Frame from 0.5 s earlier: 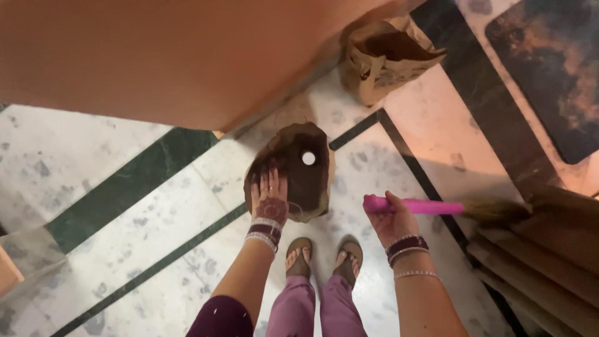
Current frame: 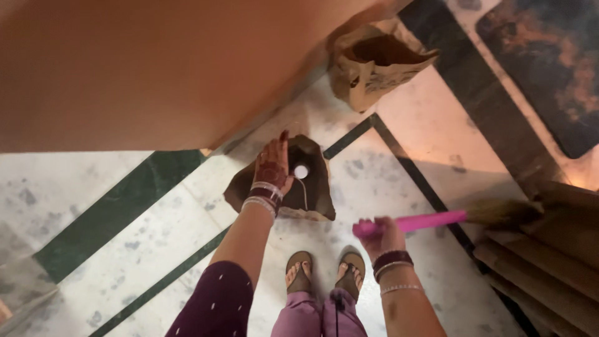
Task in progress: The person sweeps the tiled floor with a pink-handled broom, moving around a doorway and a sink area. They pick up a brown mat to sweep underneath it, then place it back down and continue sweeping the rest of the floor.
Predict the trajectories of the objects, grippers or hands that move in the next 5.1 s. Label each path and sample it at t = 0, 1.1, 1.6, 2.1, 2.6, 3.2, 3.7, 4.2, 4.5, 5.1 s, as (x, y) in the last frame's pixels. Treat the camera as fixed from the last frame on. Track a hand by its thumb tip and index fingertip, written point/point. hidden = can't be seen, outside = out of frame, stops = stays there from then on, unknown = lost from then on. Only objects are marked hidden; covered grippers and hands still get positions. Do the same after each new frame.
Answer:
pink-handled grass broom: (456, 217) (367, 243) (397, 246) (422, 237) (291, 255) outside outside outside outside outside
brown paper bag with red print: (288, 183) (254, 254) (257, 250) (199, 291) (207, 282) (206, 282) (229, 281) (311, 249) (381, 258) (499, 268)
left hand: (293, 176)/(284, 133) (224, 279)/(224, 271) (235, 278)/(226, 271) outside outside outside outside outside outside outside
right hand: (378, 220)/(376, 219) (395, 336)/(402, 328) outside (454, 301)/(459, 296) outside/(386, 320) outside outside outside outside outside

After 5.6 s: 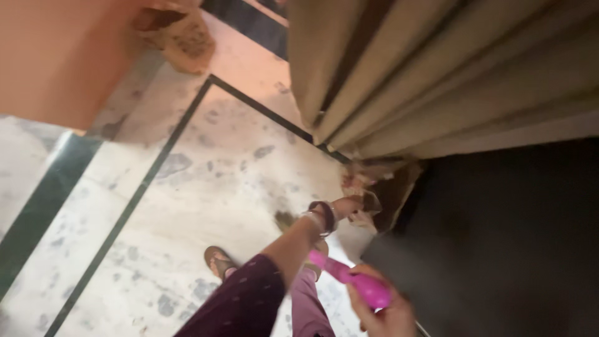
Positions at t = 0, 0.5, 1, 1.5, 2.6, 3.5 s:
pink-handled grass broom: (316, 257) (272, 186) (312, 177) (240, 212) (205, 248) (251, 191)
brown paper bag with red print: (379, 192) (393, 204) stops
left hand: (368, 197)/(377, 199) (297, 222)/(304, 206) (246, 212)/(254, 193) (143, 244)/(148, 230) (131, 261)/(137, 250) (119, 247)/(123, 235)
right hand: (350, 290)/(353, 272) (305, 281)/(295, 242) (326, 246)/(324, 247) (252, 268)/(260, 269) (206, 284)/(202, 304) (228, 231)/(222, 241)

